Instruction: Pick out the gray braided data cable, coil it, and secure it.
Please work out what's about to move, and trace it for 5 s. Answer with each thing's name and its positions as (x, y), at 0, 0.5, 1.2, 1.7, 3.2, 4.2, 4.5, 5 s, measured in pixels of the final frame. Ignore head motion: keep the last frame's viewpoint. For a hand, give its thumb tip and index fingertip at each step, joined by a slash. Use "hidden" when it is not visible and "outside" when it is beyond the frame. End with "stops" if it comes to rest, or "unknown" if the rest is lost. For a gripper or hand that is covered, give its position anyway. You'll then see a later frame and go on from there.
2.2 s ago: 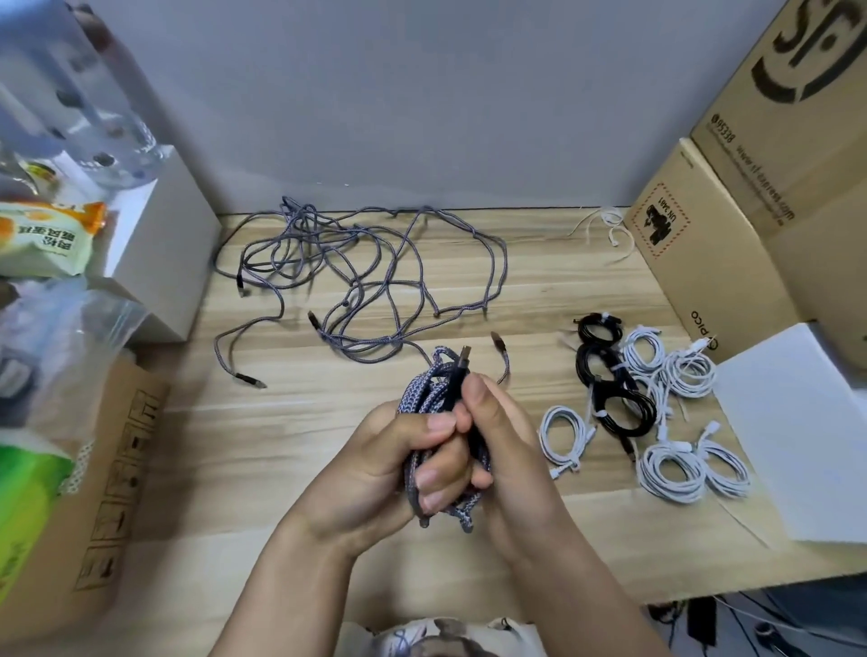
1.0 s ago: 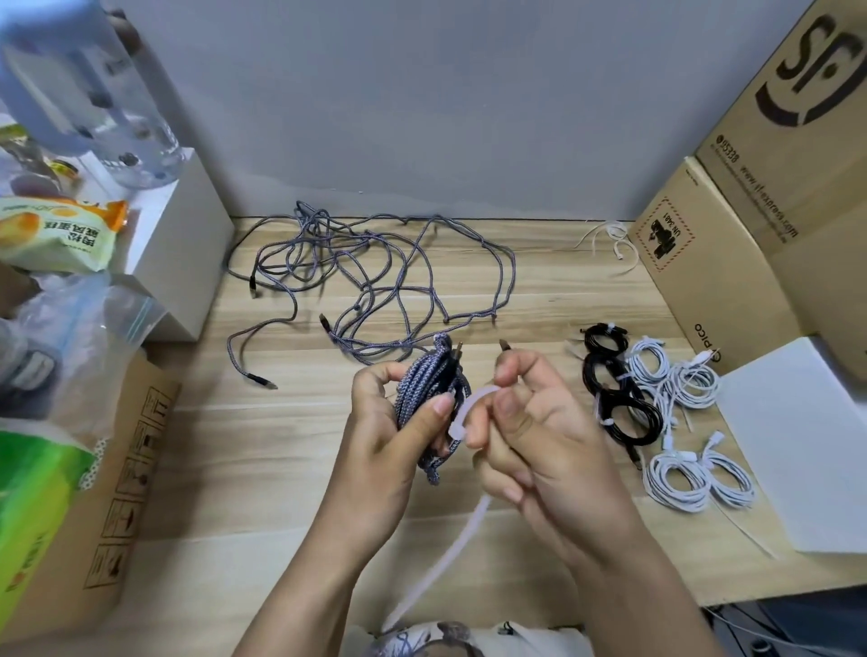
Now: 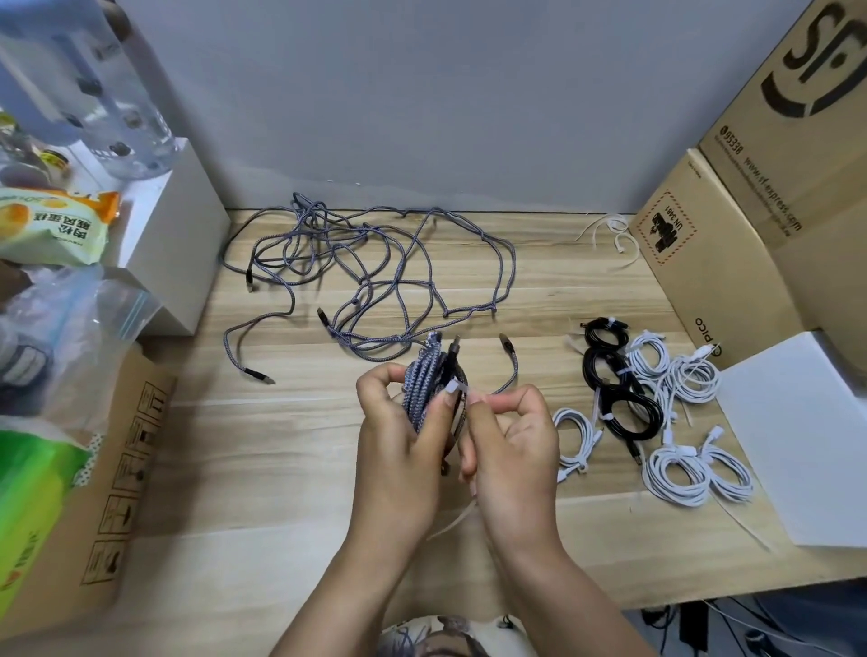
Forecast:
coiled gray braided cable: (431, 386) (419, 387) (434, 386) (447, 388) (457, 425) (439, 403) stops
translucent white cable tie: (470, 504) (473, 399) (494, 514) (510, 515) (432, 453) (425, 419) (426, 414) (422, 413)
left hand: (452, 382)/(416, 372) (436, 384)/(403, 376) (452, 393)/(420, 373) (473, 401)/(443, 379) (471, 447)/(464, 424) (464, 415)/(451, 402) (462, 406)/(449, 404) (456, 407)/(442, 404)
right hand: (469, 390)/(484, 409) (478, 393)/(505, 430) (451, 405)/(480, 428) (473, 405)/(467, 422) (430, 401)/(436, 410) (443, 445)/(467, 476) (449, 435)/(462, 475) (444, 428)/(459, 479)

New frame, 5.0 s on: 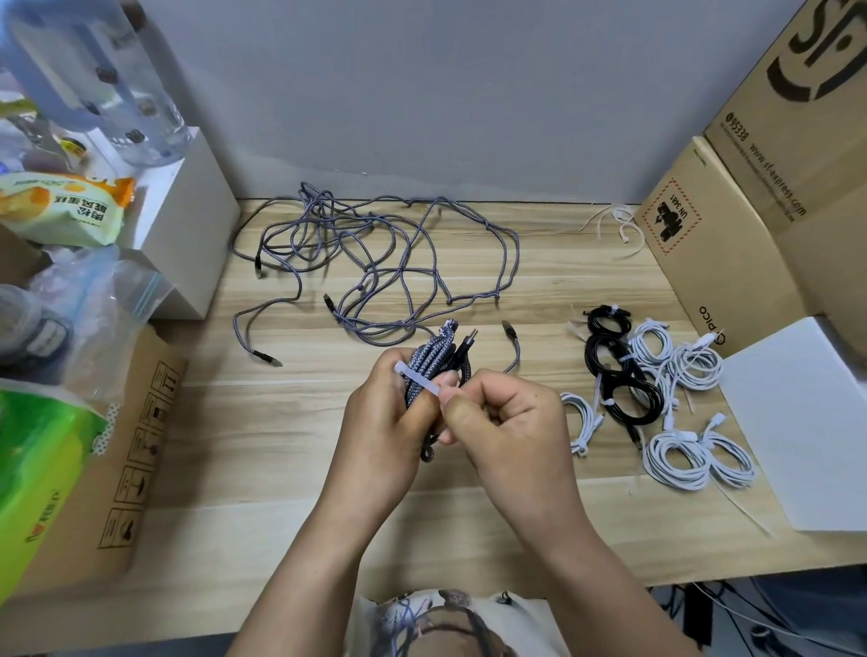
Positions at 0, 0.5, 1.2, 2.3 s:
coiled gray braided cable: (433, 374) (428, 369) (418, 365) (440, 361)
translucent white cable tie: (420, 381) (407, 381) (401, 377) hidden
left hand: (453, 376)/(441, 376) (450, 378)/(437, 383) (431, 373)/(417, 379) (424, 385)/(439, 403)
right hand: (441, 395)/(455, 443) (423, 398)/(440, 439) (418, 389)/(412, 415) (394, 414)/(392, 424)

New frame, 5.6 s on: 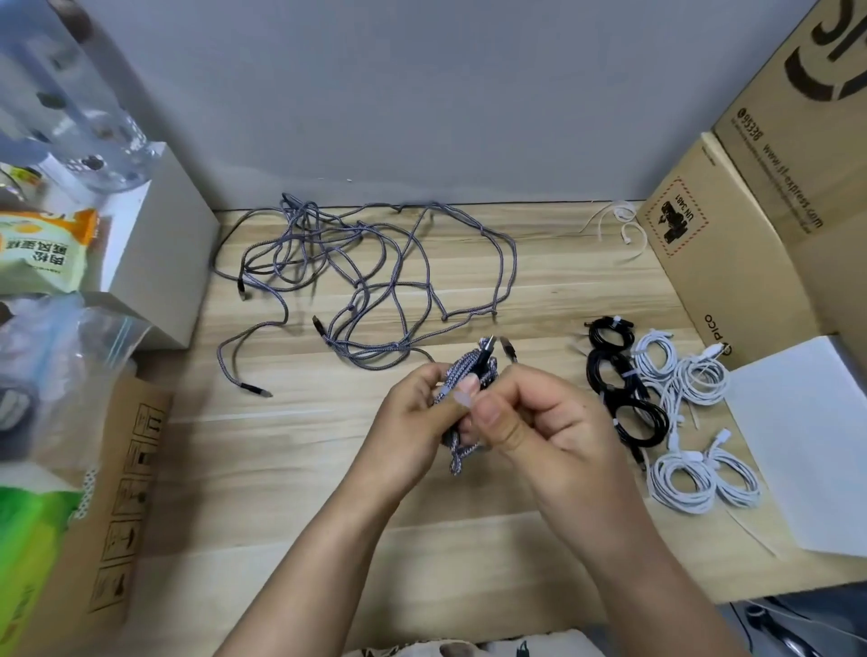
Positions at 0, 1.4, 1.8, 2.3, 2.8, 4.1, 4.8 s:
coiled gray braided cable: (465, 393) (553, 453) (545, 458) (530, 488) hidden (537, 467) (556, 420)
translucent white cable tie: (465, 400) (572, 460) (540, 467) hidden hidden (535, 444) (561, 425)
left hand: (475, 411)/(493, 388) (550, 460)/(554, 469) (538, 466)/(544, 463) (527, 481)/(546, 496) (531, 496)/(556, 492) (541, 466)/(519, 445) (514, 384)/(509, 397)
right hand: (463, 408)/(468, 436) (553, 454)/(566, 455) (553, 456)/(559, 467) (527, 459)/(535, 476) (525, 489)/(503, 508) (517, 456)/(519, 443) (568, 393)/(578, 392)

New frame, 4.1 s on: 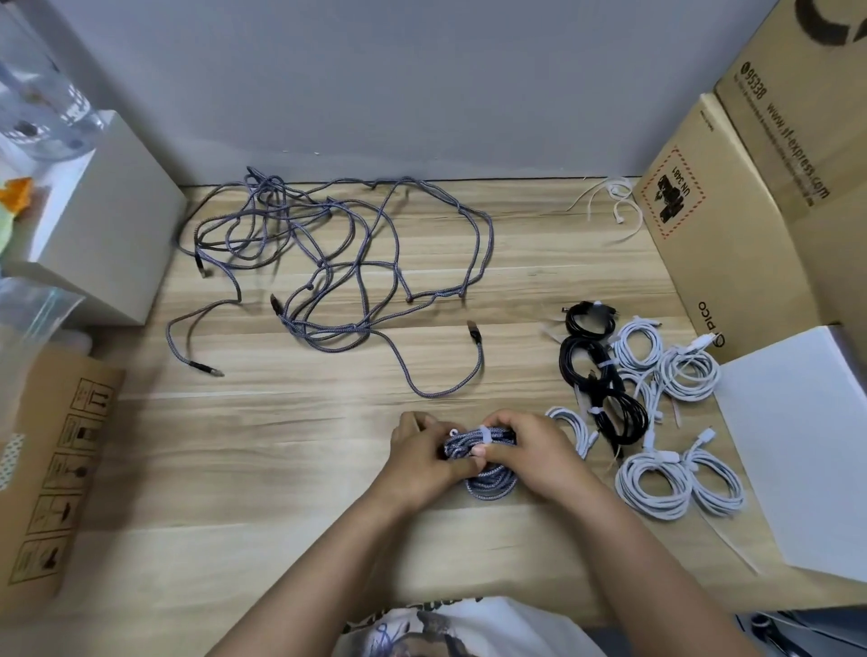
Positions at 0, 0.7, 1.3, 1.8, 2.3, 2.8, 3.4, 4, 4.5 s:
coiled gray braided cable: (484, 461) (514, 407) (530, 398) stops
translucent white cable tie: (485, 436) (518, 417) (544, 401) stops
long gray braided cable: (347, 287) (347, 287) (352, 288) (357, 307) (348, 320) (393, 340) (391, 340) (403, 342) (433, 287)
tangled gray braided cable: (261, 228) (261, 228) (261, 228) (261, 228) (261, 228) (268, 245) (290, 259) (304, 278) (258, 277)
left hand: (484, 459)/(475, 436) (472, 370)/(465, 385) (425, 376)/(435, 390) (372, 345)/(387, 340) (312, 283)/(348, 289) (413, 334)/(420, 337) (340, 298)/(377, 296) (368, 295)/(387, 313) (233, 270)/(247, 275)
right hand: (470, 448)/(475, 434) (533, 383)/(547, 382) (463, 363)/(456, 357) (412, 413)/(416, 407) (443, 405)/(439, 375) (401, 374)/(419, 396) (411, 359)/(408, 303) (384, 362)/(376, 358) (471, 272)/(500, 319)

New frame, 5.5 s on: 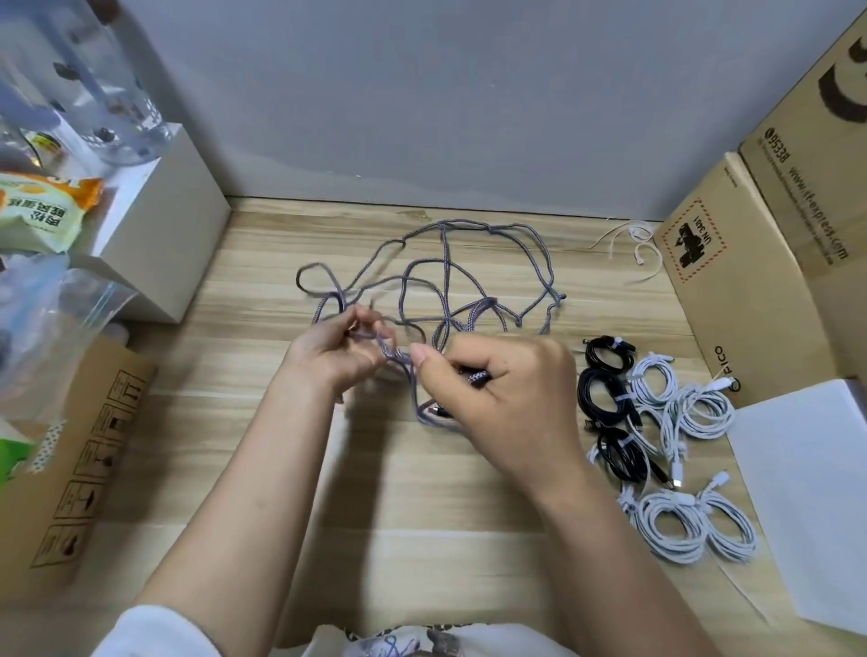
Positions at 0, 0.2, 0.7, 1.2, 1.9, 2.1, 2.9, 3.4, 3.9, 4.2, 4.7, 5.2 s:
long gray braided cable: (431, 355) (439, 347) (435, 334) (443, 368) (456, 384) (480, 381) (473, 379) (492, 361) (445, 369) (483, 358) (513, 341) (466, 324)
tangled gray braided cable: (347, 298) (363, 288) (408, 273) (414, 304) (431, 304) (360, 289) (365, 323) (352, 308) (367, 294) (353, 303) (351, 283) (351, 283)
left hand: (366, 306)/(361, 307) (361, 294)/(373, 292) (419, 309)/(451, 291) (463, 352)/(467, 355) (431, 351)/(423, 334) (356, 319)/(354, 321) (420, 358)/(421, 365) (344, 332)/(365, 335) (404, 322)/(421, 301) (352, 339)/(359, 320) (371, 338)/(373, 326) (390, 266)/(407, 288)
right hand: (420, 338)/(464, 388) (436, 349)/(472, 401) (389, 351)/(433, 333) (423, 377)/(417, 352) (439, 363)/(438, 374) (480, 351)/(477, 362) (468, 323)/(471, 324) (510, 316)/(537, 311) (400, 339)/(410, 366) (483, 305)/(486, 348) (544, 280)/(542, 333) (469, 314)/(488, 355)

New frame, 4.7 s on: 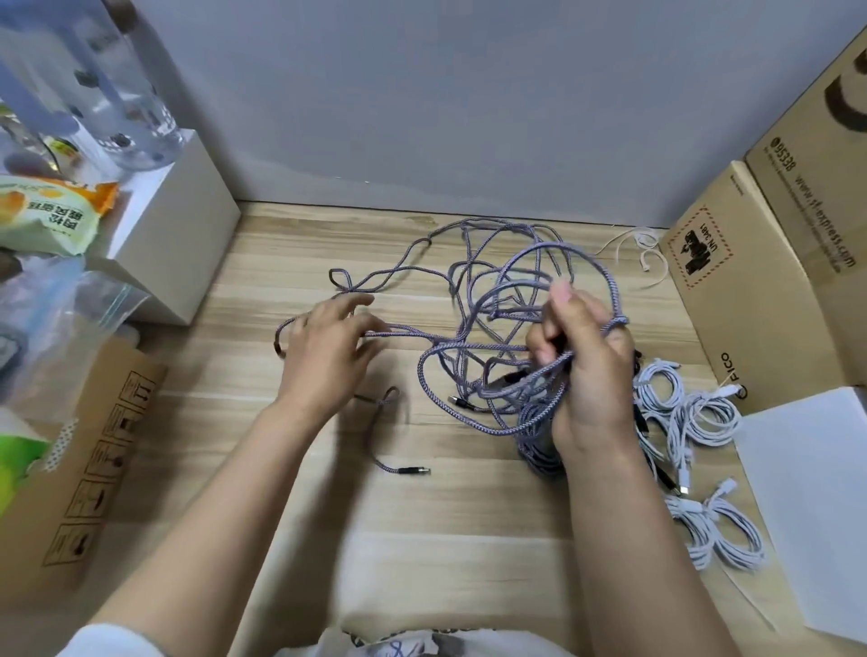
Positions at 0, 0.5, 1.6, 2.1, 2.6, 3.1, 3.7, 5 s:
long gray braided cable: (522, 345) (476, 328) (498, 384) (489, 381) (475, 334) (507, 326) (511, 335) (530, 341)
tangled gray braided cable: (360, 287) (360, 287) (360, 287) (400, 268) (402, 249) stops
left hand: (379, 342)/(381, 329) (402, 270)/(419, 292) (454, 453)/(457, 456) (433, 290)/(439, 268) (426, 243)/(436, 266) (437, 365)/(439, 338) (355, 259)/(392, 272) (470, 358)/(484, 319)
right hand: (554, 285)/(552, 338) (480, 318)/(497, 359) (426, 415)/(468, 383) (436, 442)/(481, 417) (423, 374)/(450, 311) (480, 310)/(485, 316) (485, 333)/(496, 309) (536, 309)/(529, 349)

